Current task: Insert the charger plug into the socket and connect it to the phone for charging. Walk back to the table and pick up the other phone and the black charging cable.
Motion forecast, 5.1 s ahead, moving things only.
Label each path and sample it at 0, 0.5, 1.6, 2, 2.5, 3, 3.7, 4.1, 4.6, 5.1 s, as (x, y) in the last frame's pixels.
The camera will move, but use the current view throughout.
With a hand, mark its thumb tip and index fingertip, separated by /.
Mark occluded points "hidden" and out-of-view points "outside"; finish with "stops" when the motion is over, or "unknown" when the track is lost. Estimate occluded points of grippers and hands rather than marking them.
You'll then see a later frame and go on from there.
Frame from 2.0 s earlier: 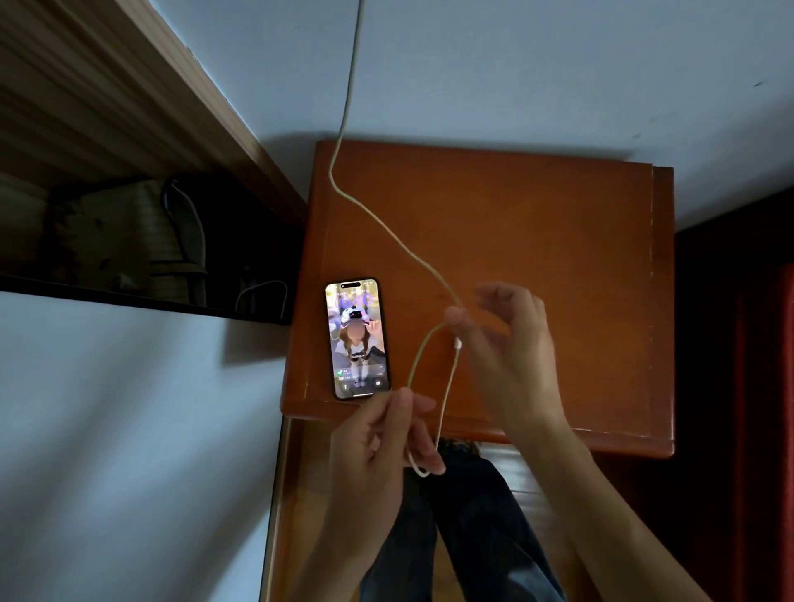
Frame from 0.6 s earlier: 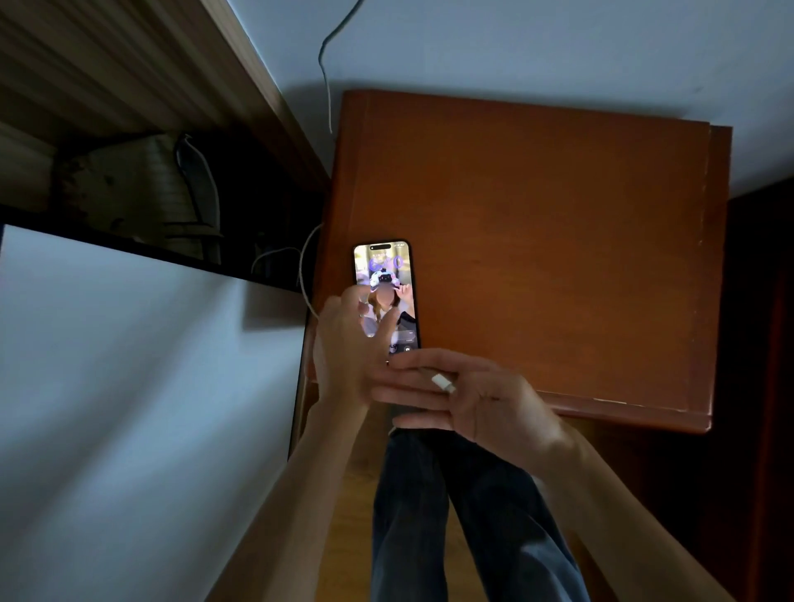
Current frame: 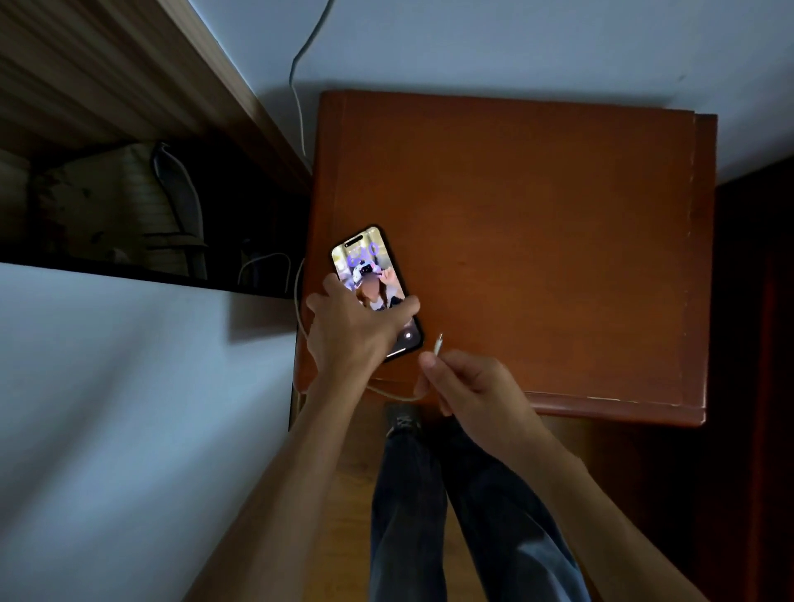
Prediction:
smartphone with rounded corners and cartoon wallpaper: (377, 293) (378, 289) (385, 299) (385, 300) (388, 294) (388, 293) (389, 321) (389, 321) hidden hidden
white charging cable: (298, 283) (298, 305) (297, 301) (303, 293) (304, 284) outside stops
left hand: (418, 298)/(348, 283) (410, 273)/(367, 290) (421, 291)/(354, 292) (423, 292)/(351, 293) (427, 295)/(354, 288) (430, 306)/(347, 268) unknown
right hand: (424, 356)/(417, 393) (406, 358)/(400, 384) (403, 374)/(429, 411) (408, 371)/(431, 404) (401, 369)/(433, 398) (415, 365)/(418, 379) unknown

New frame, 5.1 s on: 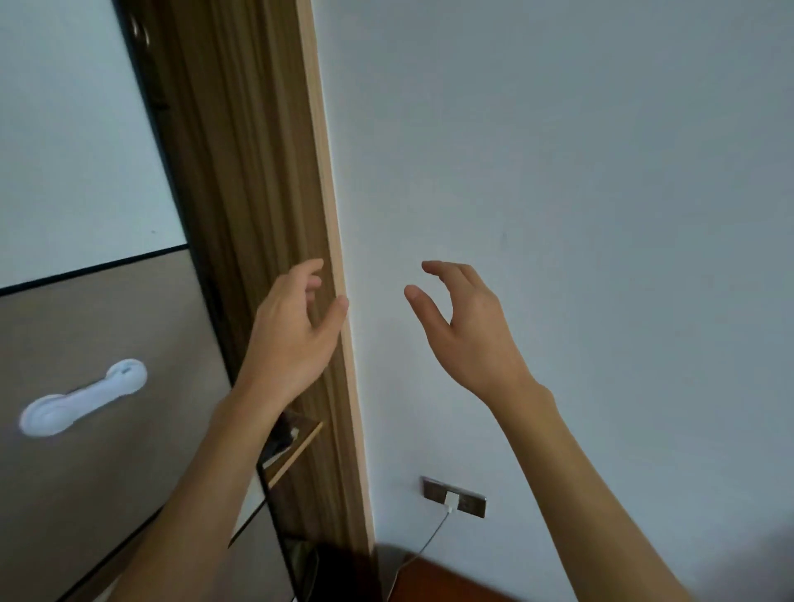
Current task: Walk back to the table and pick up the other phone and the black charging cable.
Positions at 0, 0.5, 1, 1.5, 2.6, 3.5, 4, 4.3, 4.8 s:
left hand: (342, 295)/(319, 256) (32, 440)/outside unknown
right hand: (412, 287)/(424, 262) (253, 370)/(258, 323) unknown

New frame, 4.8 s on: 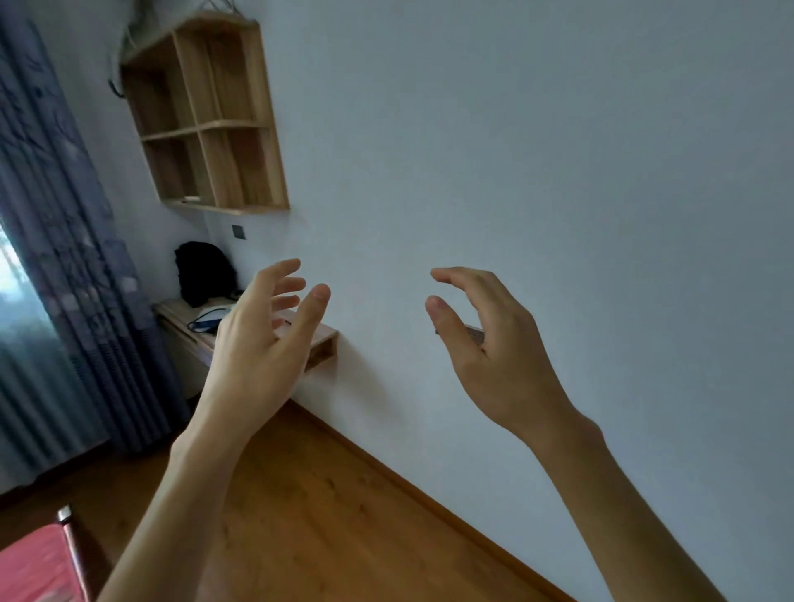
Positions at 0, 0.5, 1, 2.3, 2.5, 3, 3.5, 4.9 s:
black cable with white charger: (257, 319) (257, 319) (257, 319) (257, 319) (257, 319) (257, 319) (257, 319) (217, 250)
left hand: (322, 288)/(301, 254) (234, 261)/(227, 244) (215, 238)/(211, 232) (154, 245)/(156, 244) (163, 248)/(164, 248) (185, 271)/(186, 271) (197, 317)/(203, 320) (186, 224)/(188, 221)
right hand: (436, 300)/(431, 272) (313, 259)/(314, 244) (266, 237)/(265, 229) (183, 241)/(187, 237) (189, 241)/(194, 239) (204, 265)/(209, 263) (210, 302)/(216, 302) (213, 275)/(214, 283)

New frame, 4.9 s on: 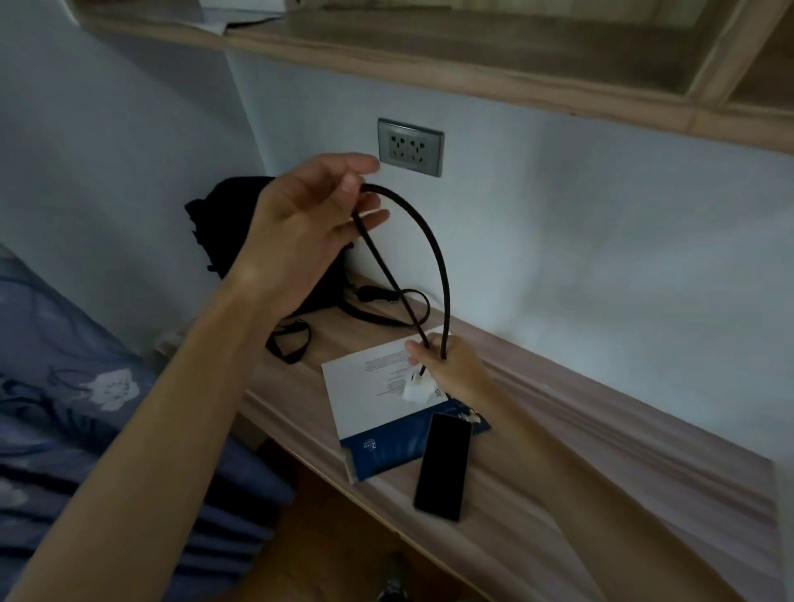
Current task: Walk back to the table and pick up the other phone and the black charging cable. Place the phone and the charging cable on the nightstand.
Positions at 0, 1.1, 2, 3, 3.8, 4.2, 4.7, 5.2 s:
gray smartphone with black screen: (443, 465) (443, 465) (448, 465) (525, 449) (541, 487) (606, 534) outside outside
black cable with white charger: (437, 267) (445, 347) (566, 366) (741, 434) outside outside outside hidden
left hand: (356, 187)/(379, 178) (424, 300)/(462, 313) (444, 446)/(430, 428) (543, 435)/(516, 408) (572, 485)/(542, 434) (645, 532)/(625, 498) outside unknown
right hand: (409, 342)/(411, 363) (433, 298)/(436, 316) (557, 336)/(549, 358) (723, 413)/(718, 456) outside/(760, 511) outside outside unknown

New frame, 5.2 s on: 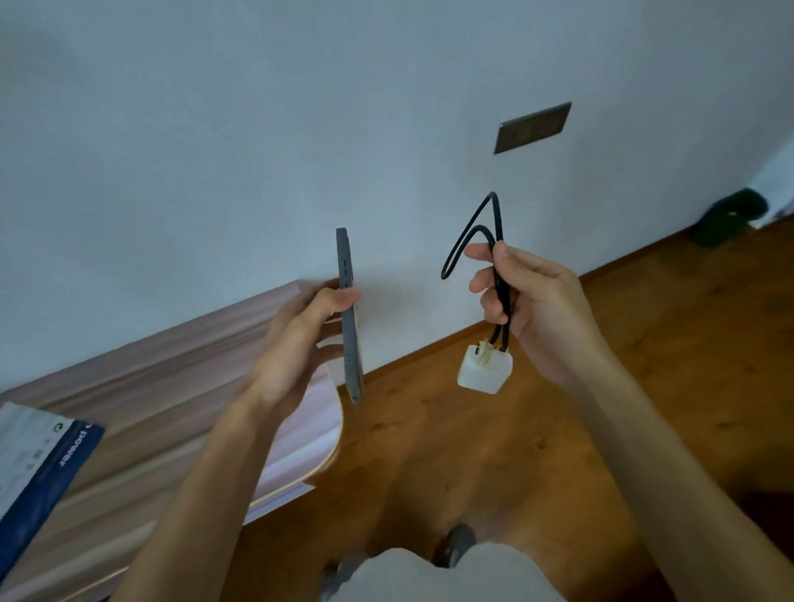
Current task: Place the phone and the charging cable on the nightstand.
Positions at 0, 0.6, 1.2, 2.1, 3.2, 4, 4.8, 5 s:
gray smartphone with black screen: (350, 315) (574, 221) (721, 145) outside outside hidden hidden hidden
black cable with white charger: (499, 285) (747, 232) outside outside outside hidden hidden hidden
left hand: (357, 298)/(362, 285) (595, 199)/(591, 200) (752, 121)/(746, 126) outside outside unknown
right hand: (498, 249)/(466, 256) (762, 198)/(721, 200) outside outside outside unknown

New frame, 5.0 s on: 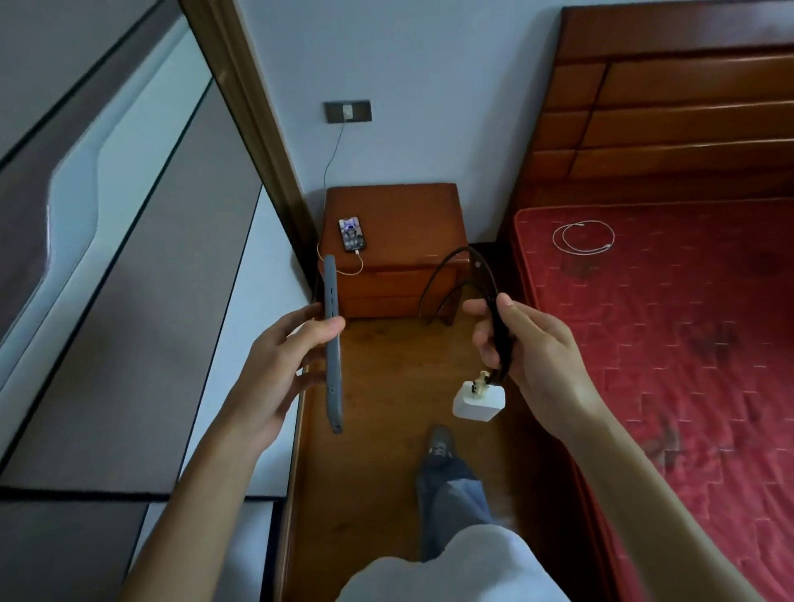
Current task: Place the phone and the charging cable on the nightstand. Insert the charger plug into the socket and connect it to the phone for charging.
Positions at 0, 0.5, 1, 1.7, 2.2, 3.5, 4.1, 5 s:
gray smartphone with black screen: (333, 344) (390, 181) (376, 119) (398, 163) (398, 213) (387, 230) stops
black cable with white charger: (498, 325) (495, 162) (465, 98) (437, 126) (431, 175) (408, 204) (416, 176) (399, 108)
left hand: (339, 324)/(344, 309) (399, 145)/(394, 152) (382, 83)/(378, 104) (412, 141)/(386, 145) (412, 201)/(384, 194) (398, 197)/(404, 202) (416, 173)/(415, 165) (381, 84)/(382, 81)
right hand: (502, 297)/(464, 310) (498, 143)/(472, 155) (450, 96)/(454, 97) (422, 133)/(427, 127) (420, 181)/(423, 178) (410, 209)/(409, 204) (423, 185)/(418, 184) (417, 111)/(427, 133)

